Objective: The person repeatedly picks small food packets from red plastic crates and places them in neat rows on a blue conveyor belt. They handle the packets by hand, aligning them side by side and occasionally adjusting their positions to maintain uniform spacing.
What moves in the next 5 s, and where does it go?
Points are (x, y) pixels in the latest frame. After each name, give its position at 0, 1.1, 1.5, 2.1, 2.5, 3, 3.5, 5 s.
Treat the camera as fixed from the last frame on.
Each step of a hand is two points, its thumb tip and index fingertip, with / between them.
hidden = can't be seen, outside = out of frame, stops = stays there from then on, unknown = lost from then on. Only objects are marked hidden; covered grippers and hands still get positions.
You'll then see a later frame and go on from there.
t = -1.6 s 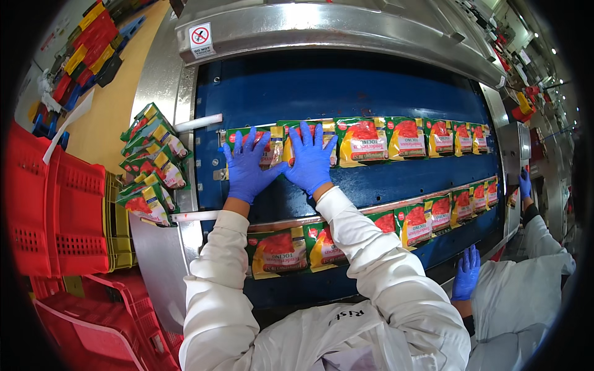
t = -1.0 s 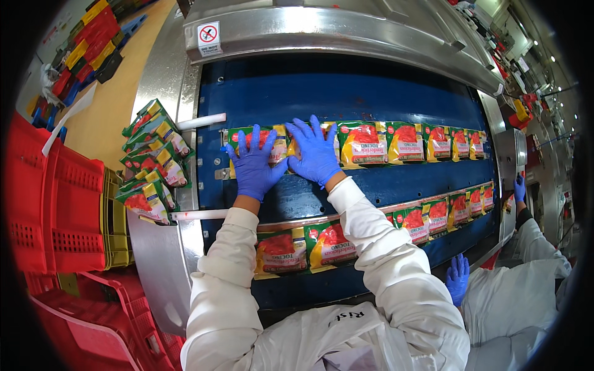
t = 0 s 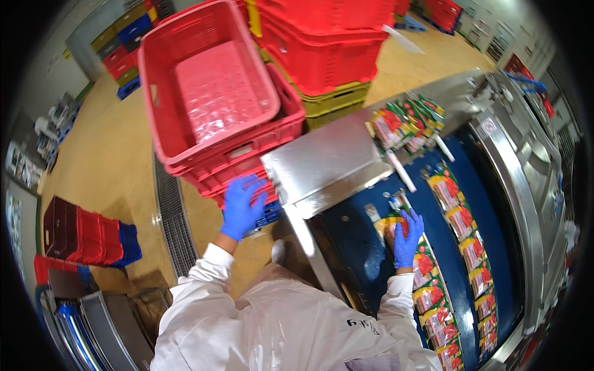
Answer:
empty pink plastic crate: (210, 85) (128, 143) (134, 185) (171, 214) (180, 189) (183, 190) (183, 190) hidden
bunch of green tocino packets: hidden hidden (227, 131) (227, 131) (227, 131) (227, 131) (244, 129) (272, 104)
left hand: (265, 195)/(265, 182) (112, 183)/(105, 181) (103, 195)/(110, 199) (163, 204)/(163, 211) (178, 211)/(177, 212) (162, 178)/(164, 178) (170, 108)/(170, 103) (301, 89)/(293, 91)
right hand: (398, 226)/(403, 214) (190, 194)/(204, 155) (202, 171)/(207, 157) (216, 159)/(220, 162) (217, 153)/(225, 162) (221, 144)/(228, 145) (231, 138)/(255, 142) (304, 116)/(298, 116)

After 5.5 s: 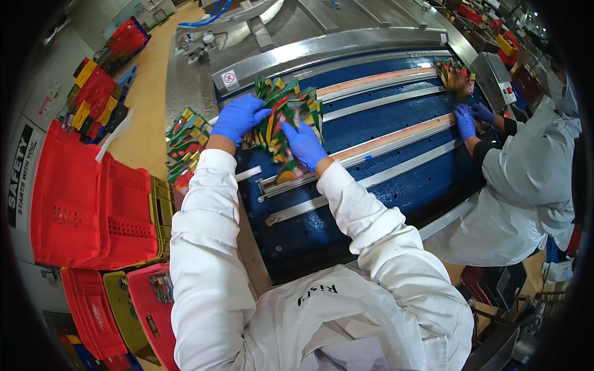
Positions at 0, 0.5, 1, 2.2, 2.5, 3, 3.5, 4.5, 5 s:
bunch of green tocino packets: (283, 119) (295, 107) stops
green tocino packet: hidden (306, 149) (304, 143) (308, 203) (298, 195) (300, 190) stops
green tocino packet: hidden hidden hidden (310, 140) (310, 140) (309, 140) (317, 155) (342, 170) (342, 170)
left hand: (268, 113)/(260, 109) (257, 215)/(253, 206) (282, 242)/(278, 233) (282, 196)/(279, 197) (276, 185)/(273, 184) (283, 189)/(273, 186) (313, 165)/(295, 149) (306, 157)/(295, 146) (303, 140)/(290, 129)
right hand: (282, 123)/(281, 124) (316, 143)/(323, 134) (309, 153)/(316, 137) (322, 184)/(325, 183) (308, 192)/(306, 171) (323, 143)/(331, 134) (340, 149)/(341, 139) (338, 147)/(342, 135) (336, 128)/(334, 123)

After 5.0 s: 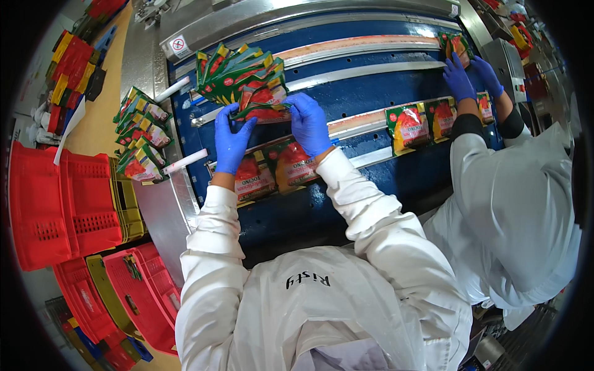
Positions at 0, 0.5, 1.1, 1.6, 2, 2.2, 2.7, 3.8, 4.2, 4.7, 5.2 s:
green tocino packet: (264, 109) (346, 164) (336, 154) (340, 149) stops
green tocino packet: hidden (279, 111) (279, 111) (267, 134) (347, 144) (333, 157) (347, 188) (379, 138) (378, 133) stops
green tocino packet: hidden hidden hidden hidden hidden hidden (260, 90) (260, 90) (260, 90) (288, 84) (341, 63)
left hand: (252, 119)/(237, 107) (324, 154)/(317, 150) (307, 154)/(305, 147) (274, 166)/(227, 126) (322, 168)/(319, 136) (340, 193)/(336, 163) (335, 188)/(327, 178) (356, 129)/(349, 128) (295, 109)/(291, 103) (269, 91)/(262, 88) (319, 49)/(312, 49)
right hand: (290, 107)/(287, 102) (369, 141)/(370, 138) (326, 144)/(322, 128) (271, 115)/(270, 109) (345, 109)/(321, 103) (375, 127)/(354, 127) (359, 168)/(358, 160) (380, 130)/(387, 106) (352, 126)/(354, 102) (312, 67)/(312, 63) (358, 45)/(360, 37)

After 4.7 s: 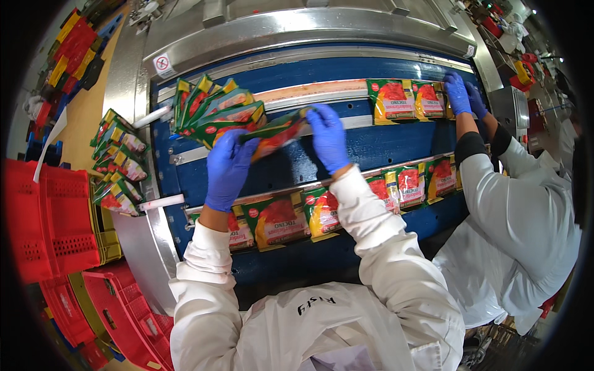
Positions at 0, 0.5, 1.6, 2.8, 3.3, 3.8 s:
bunch of green tocino packets: (213, 111) (213, 111) (222, 114) (127, 233) stops
green tocino packet: (277, 133) (341, 105) stops
green tocino packet: hidden hidden hidden (196, 165) (213, 131) (210, 130)
left hand: (254, 142)/(246, 137) (318, 87)/(311, 85) (214, 111)/(207, 111) (166, 166)/(163, 158) (175, 128)/(166, 122) (148, 249)/(144, 249)
right hand: (307, 114)/(308, 107) (363, 86)/(367, 76) (258, 120)/(258, 113) (209, 142)/(209, 136) (233, 108)/(238, 91) (167, 232)/(158, 226)

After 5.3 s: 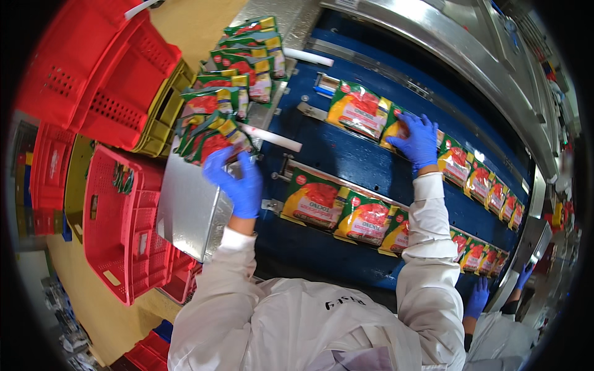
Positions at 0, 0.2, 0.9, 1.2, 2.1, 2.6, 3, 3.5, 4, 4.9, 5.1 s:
green tocino packet: (223, 144) (223, 146) (434, 172) (441, 173) (433, 148) (398, 209) hidden hidden hidden hidden hidden
bunch of green tocino packets: (123, 178) (123, 178) (123, 178) (123, 178) (123, 178) (123, 178) (127, 194) (159, 170) (143, 182) (378, 134) (394, 134)
left hand: (247, 152)/(228, 146) (203, 162)/(191, 157) (416, 155)/(411, 149) (424, 148)/(419, 145) (382, 135)/(383, 116) (122, 275)/(113, 275) (133, 207)/(126, 193) (141, 183)/(140, 178) (129, 182)/(132, 184) (384, 117)/(377, 100) (390, 92)/(382, 64)
right hand: (387, 137)/(397, 113) (268, 137)/(267, 117) (446, 167)/(446, 162) (455, 168)/(453, 168) (423, 153)/(429, 133) (222, 184)/(212, 166) (122, 191)/(129, 195) (163, 173)/(179, 171) (148, 182)/(150, 188) (393, 152)/(373, 141) (444, 149)/(431, 130)

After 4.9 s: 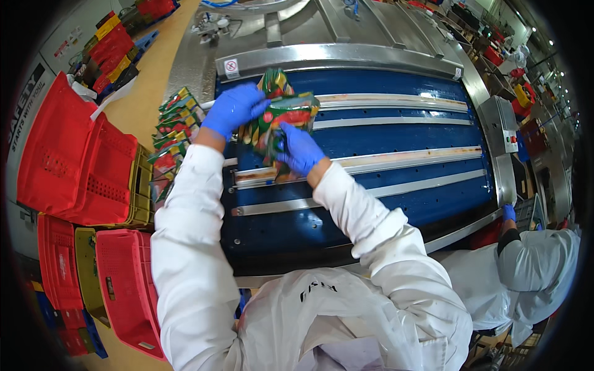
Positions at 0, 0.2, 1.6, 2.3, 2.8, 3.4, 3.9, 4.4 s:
bunch of green tocino packets: (278, 121) (291, 115) (298, 110) stops
green tocino packet: hidden hidden (318, 139) (316, 142) (296, 163) (320, 206) (315, 204) (311, 191)
left hand: (264, 104)/(256, 98) (265, 90)/(253, 78) (254, 186)/(249, 183) (236, 189)/(227, 178) (299, 194)/(287, 180) (309, 202)/(305, 198) (299, 192)/(295, 189) (302, 174)/(291, 174)
right hand: (283, 121)/(272, 124) (313, 96)/(307, 95) (296, 180)/(300, 173) (327, 145)/(329, 127) (320, 176)/(317, 171) (334, 198)/(333, 191) (335, 186)/(333, 183) (316, 207)/(310, 174)

